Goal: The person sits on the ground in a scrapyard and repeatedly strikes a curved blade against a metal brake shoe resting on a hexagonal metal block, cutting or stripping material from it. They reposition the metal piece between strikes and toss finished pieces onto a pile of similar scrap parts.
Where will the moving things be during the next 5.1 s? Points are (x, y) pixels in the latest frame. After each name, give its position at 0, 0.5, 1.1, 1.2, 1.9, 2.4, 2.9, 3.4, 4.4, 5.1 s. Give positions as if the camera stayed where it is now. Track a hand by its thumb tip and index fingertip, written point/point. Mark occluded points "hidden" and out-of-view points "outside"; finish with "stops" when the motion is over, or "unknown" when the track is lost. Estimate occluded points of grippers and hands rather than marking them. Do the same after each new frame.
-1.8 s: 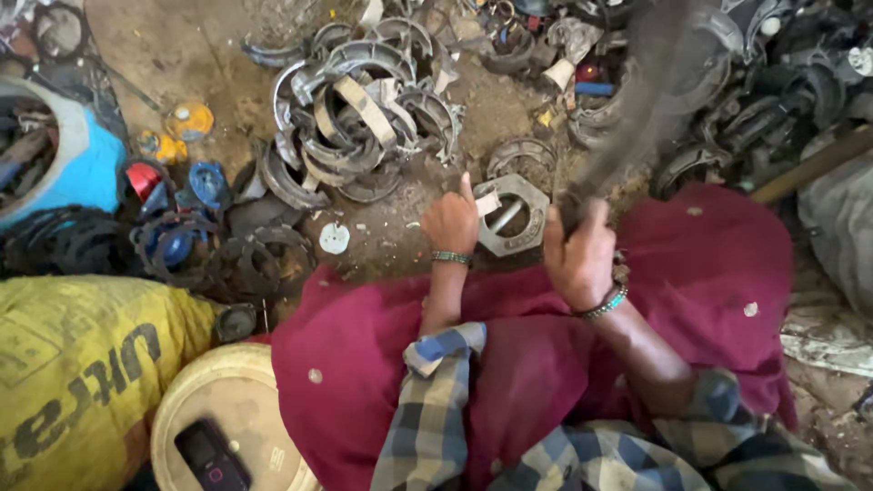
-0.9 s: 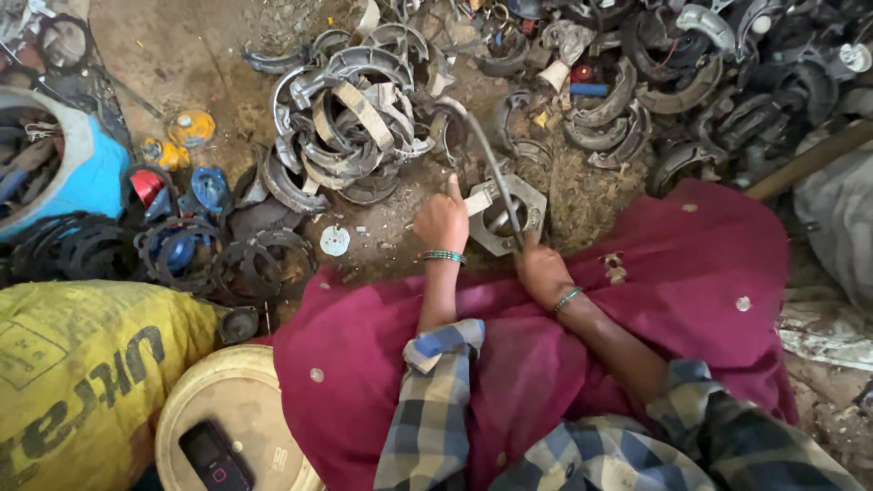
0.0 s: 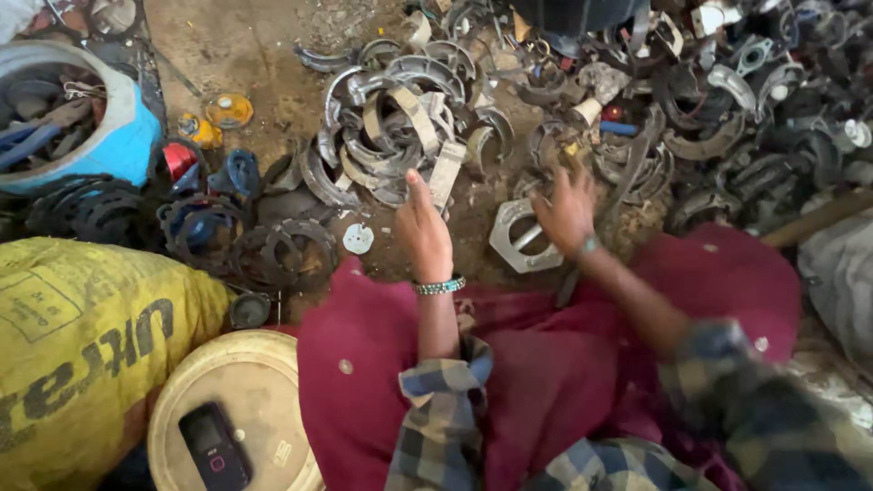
brake shoe with beige lining: (445, 175) (423, 164) (439, 160) (442, 159) (456, 158) (453, 161) (452, 164) (456, 165) (427, 174) (404, 181)
dark grey bare brake shoe: (543, 139) (509, 124) (487, 28) (470, 18) (453, 43) (456, 29) (467, 9) hidden hidden hidden
left hand: (412, 179)/(444, 210) (391, 183)/(442, 195) (411, 173)/(447, 204) (414, 168)/(442, 207) (431, 162)/(454, 185) (430, 167)/(450, 203) (427, 167)/(448, 204) (436, 158)/(451, 177) (406, 166)/(430, 182) (378, 177)/(407, 196)
right hand: (533, 194)/(554, 156) (514, 147)/(541, 124) (512, 52)/(529, 48) (505, 32)/(519, 23) (491, 11)/(474, 0) outside (506, 22)/(473, 23) (562, 191)/(561, 177) (444, 304)/(445, 285) (459, 317)/(430, 298)

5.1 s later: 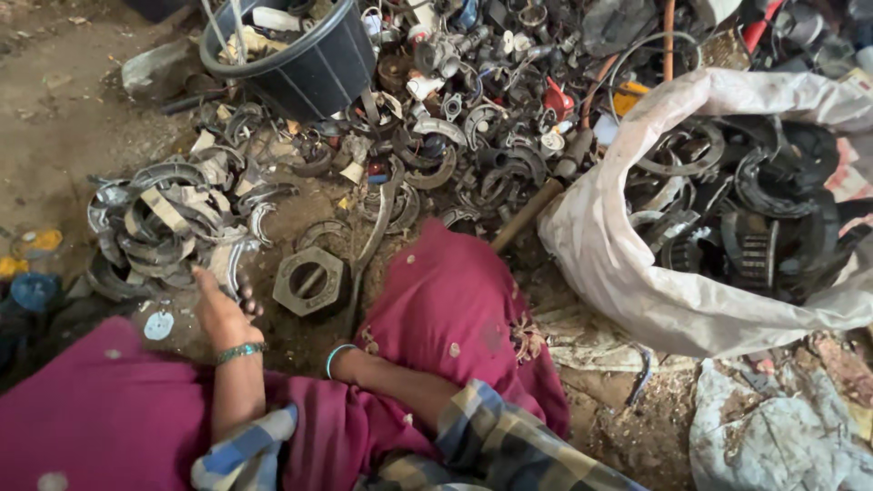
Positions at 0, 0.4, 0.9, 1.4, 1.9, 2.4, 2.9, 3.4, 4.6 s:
long curved metal blade: (374, 239) (374, 239) (374, 239) (374, 239) (374, 239) (374, 239) (374, 239) (373, 229) (350, 198)
brake shoe with beige lining: (225, 265) (258, 245) (301, 271) (320, 261) (359, 274) (341, 269) (344, 265) (351, 258) (356, 260)
left hand: (194, 267)/(233, 278) (222, 244)/(251, 235) (287, 257)/(294, 263) (315, 271)/(321, 266) (348, 283)/(358, 282) (344, 284)/(329, 270) (348, 286)/(329, 265) (353, 277)/(337, 258) (340, 273)/(344, 259)
right hand: (300, 377)/(272, 367) (315, 374)/(304, 367) (335, 365)/(323, 359) (336, 334)/(338, 327) (375, 261)/(363, 263) (386, 279)/(395, 274) (394, 299)/(425, 296) (400, 267)/(398, 278) (403, 289)/(416, 270)

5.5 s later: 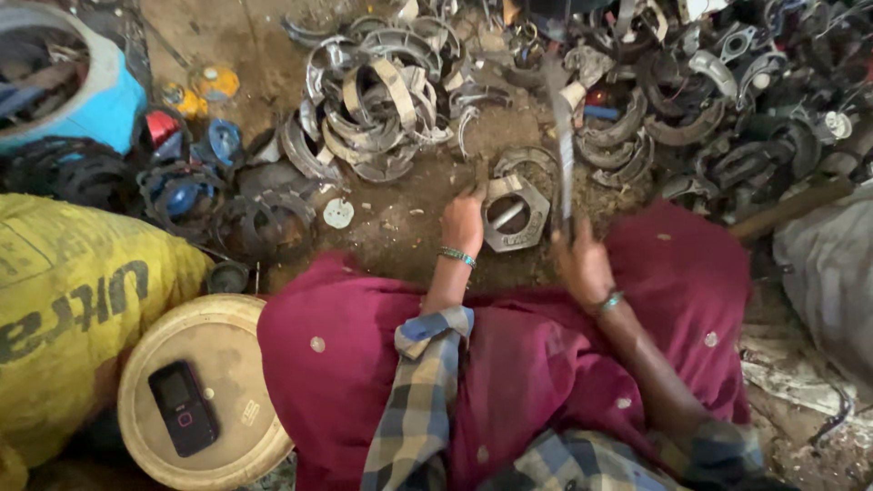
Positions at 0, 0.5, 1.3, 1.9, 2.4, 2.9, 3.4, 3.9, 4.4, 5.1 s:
long curved metal blade: (565, 150) (564, 158) (673, 136) (620, 126) (679, 127) (650, 112) (645, 122) (612, 123) (574, 151) (686, 130)
right hand: (554, 238)/(572, 222) (556, 239)/(579, 223) (570, 229)/(587, 224) (564, 231)/(579, 228) (563, 226)/(582, 223) (557, 233)/(574, 219) (570, 233)/(584, 225) (564, 236)/(580, 232) (558, 237)/(575, 234) (579, 225)/(599, 216)

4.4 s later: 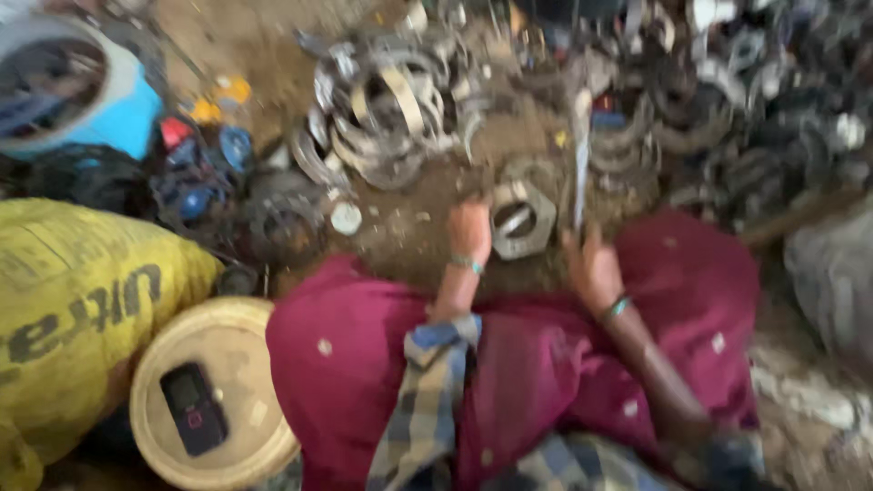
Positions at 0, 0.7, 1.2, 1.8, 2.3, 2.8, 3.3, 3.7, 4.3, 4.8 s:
long curved metal blade: (581, 157) (695, 137) (638, 120) (605, 129) (610, 132) (545, 193) (524, 190) (502, 195) (552, 161) (584, 143)
brake shoe with beige lining: (505, 195) (509, 196) (508, 197) (508, 198) (509, 198) (496, 195) (484, 194) (478, 197) (484, 202) (485, 205)
left hand: (485, 206)/(488, 201) (496, 211)/(494, 206) (484, 212)/(486, 209) (491, 209)/(489, 201) (491, 210)/(489, 211) (479, 203)/(479, 195) (490, 210)/(476, 193) (469, 184)/(472, 201) (465, 187)/(462, 216) (467, 190)/(463, 218)
right hand: (565, 243)/(582, 240) (586, 231)/(606, 222) (575, 233)/(593, 231) (566, 239)/(584, 235) (569, 245)/(581, 222) (545, 255)/(568, 245) (531, 257)/(542, 247) (526, 264)/(535, 248) (537, 253)/(549, 240) (540, 244)/(556, 233)

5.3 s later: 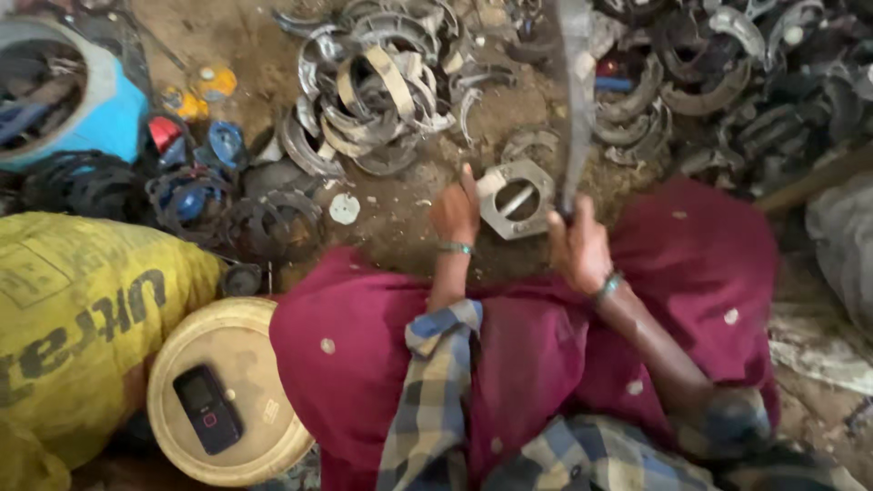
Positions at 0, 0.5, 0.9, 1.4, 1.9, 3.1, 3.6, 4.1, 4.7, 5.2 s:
long curved metal blade: (580, 109) (516, 149) (509, 164) (519, 148) (529, 163) (552, 180) (549, 181) (548, 183) (547, 183) (554, 126)
brake shoe with beige lining: (488, 184) (486, 183) (491, 185) (490, 184) (480, 183) (473, 186) (484, 181) (487, 196) (495, 178) (508, 180)
left hand: (469, 169)/(467, 198) (467, 167)/(464, 198) (474, 168)/(468, 199) (470, 171)/(465, 199) (462, 169)/(459, 199) (444, 163)/(450, 159) (494, 190)/(470, 161) (487, 214)/(474, 198) (488, 205)/(479, 176) (484, 194)/(488, 176)
right hand: (543, 223)/(558, 216) (529, 233)/(543, 224) (529, 236)/(544, 221) (535, 236)/(551, 228) (540, 240)/(554, 231) (540, 230)/(544, 236) (537, 231)/(544, 238) (533, 233)/(540, 240) (538, 235)/(540, 239) (563, 232)/(581, 214)

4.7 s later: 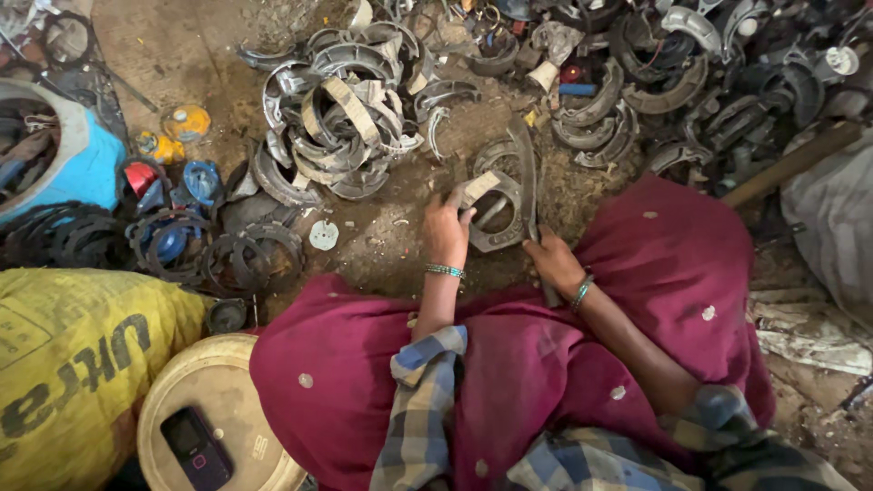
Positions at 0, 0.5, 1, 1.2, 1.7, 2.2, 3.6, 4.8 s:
long curved metal blade: (528, 188) (529, 132) (606, 99) (527, 160) (522, 179) (545, 140) (572, 102) (681, 87)
brake shoe with beige lining: (477, 188) (489, 189) (492, 190) (490, 187) (492, 189) (495, 188) stops
left hand: (473, 215)/(461, 187) (468, 205)/(470, 186) (473, 206)/(475, 188) (472, 204)/(474, 185) (476, 207)/(475, 185) (474, 205)/(476, 190) (475, 203)/(472, 195) (478, 210)/(486, 194)
right hand: (524, 241)/(527, 244) (548, 235)/(564, 216) (561, 224)/(581, 210) (550, 237)/(570, 224) (553, 239)/(570, 221) (558, 226)/(578, 211) (561, 214)/(580, 199) (580, 201)/(601, 185)

